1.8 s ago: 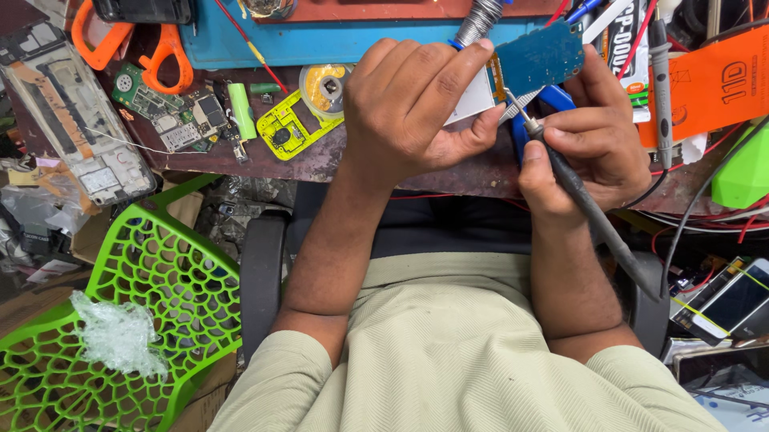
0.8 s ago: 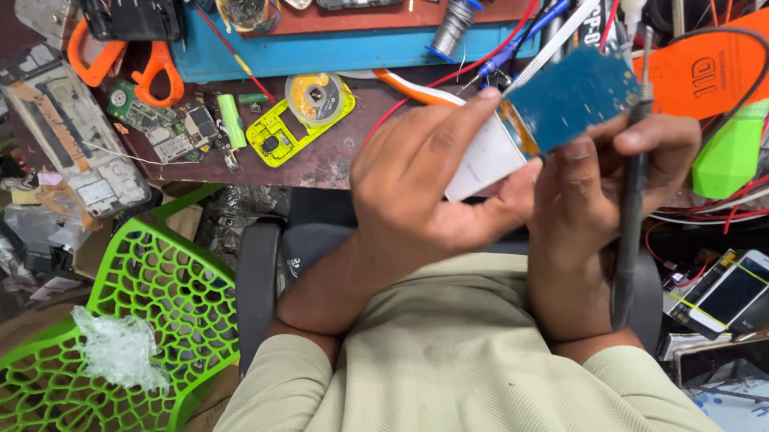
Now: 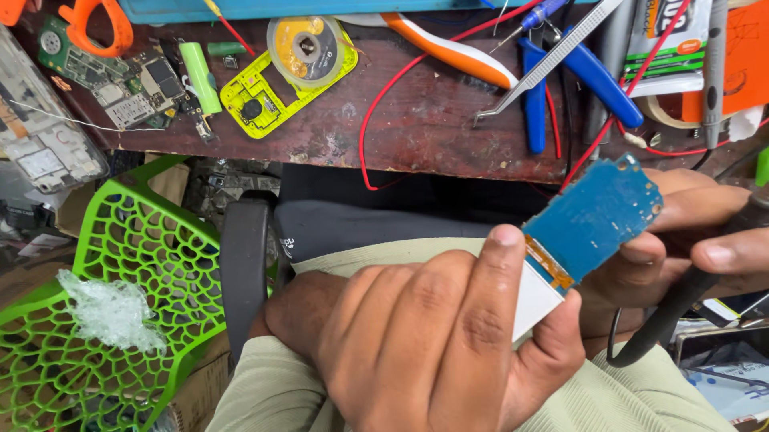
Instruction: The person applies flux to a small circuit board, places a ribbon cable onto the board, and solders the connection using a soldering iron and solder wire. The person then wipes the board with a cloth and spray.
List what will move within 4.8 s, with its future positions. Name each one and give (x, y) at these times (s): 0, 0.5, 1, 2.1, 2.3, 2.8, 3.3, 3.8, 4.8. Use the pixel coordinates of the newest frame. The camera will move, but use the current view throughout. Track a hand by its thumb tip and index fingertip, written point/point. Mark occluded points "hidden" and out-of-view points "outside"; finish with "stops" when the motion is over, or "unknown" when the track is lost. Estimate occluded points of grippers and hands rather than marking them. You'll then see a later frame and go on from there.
black soldering iron: (697, 278) (689, 277) (687, 279) (690, 282) (691, 282) (690, 291) stops
left hand: (560, 274)/(499, 212) (556, 273)/(504, 221) (560, 270)/(510, 214) (561, 270)/(505, 213) (565, 274)/(509, 217) (562, 288)/(507, 233) (563, 287)/(507, 235) (562, 284)/(505, 230) (568, 281)/(507, 224)
right hand: (670, 217)/(714, 219) (666, 222)/(708, 220) (670, 227)/(709, 219) (678, 244)/(711, 225) (682, 246)/(709, 226) (685, 260)/(709, 237) (685, 267)/(706, 237) (685, 267)/(704, 234) (694, 275)/(705, 230)

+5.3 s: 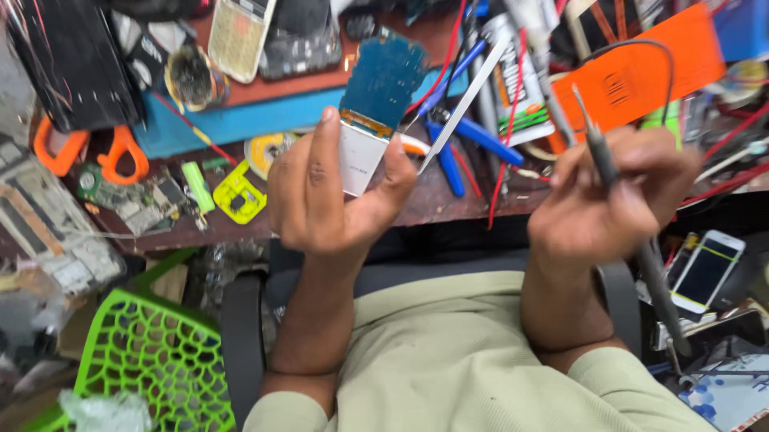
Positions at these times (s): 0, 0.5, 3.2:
blue circuit board with white display attached: (374, 108) (369, 100) (371, 184)
black soldering iron: (627, 216) outside hidden
left hand: (392, 128)/(328, 106) (388, 120)/(334, 95) (371, 204)/(352, 168)
right hand: (628, 163)/(647, 143) outside unknown

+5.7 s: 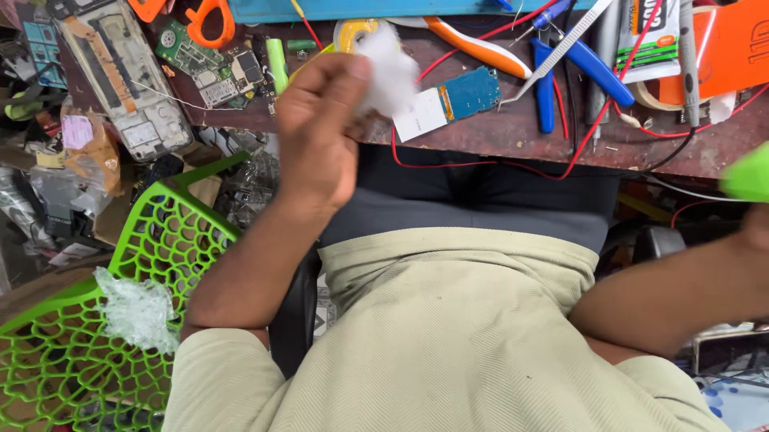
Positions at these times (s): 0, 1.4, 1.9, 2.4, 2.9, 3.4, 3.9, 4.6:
small white cloth: (387, 72) (422, 93) (431, 94) (454, 134) (452, 123) (450, 91) (473, 116) (482, 116)
green spray bottle: (747, 175) (533, 166) (538, 175) (489, 170) (476, 178) (491, 179) (490, 183) (483, 185)
left hand: (358, 73)/(366, 72) (409, 93)/(417, 82) (420, 107)/(428, 92) (436, 141)/(453, 146) (432, 133)/(442, 135) (429, 102)/(441, 101) (451, 126)/(462, 125) (453, 135)/(467, 134)
right hand: (731, 151)/outside (632, 158)/(546, 77) (553, 144)/(554, 82) (474, 167)/(490, 129) (461, 185)/(469, 150) (515, 170)/(521, 119) (493, 183)/(520, 124) (476, 182)/(492, 134)

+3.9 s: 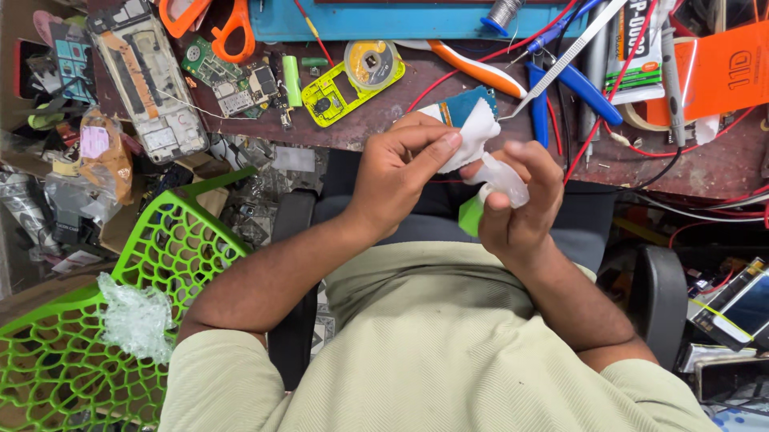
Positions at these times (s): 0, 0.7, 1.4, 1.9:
right hand: (491, 196)/(517, 140) (475, 194)/(491, 150) stops

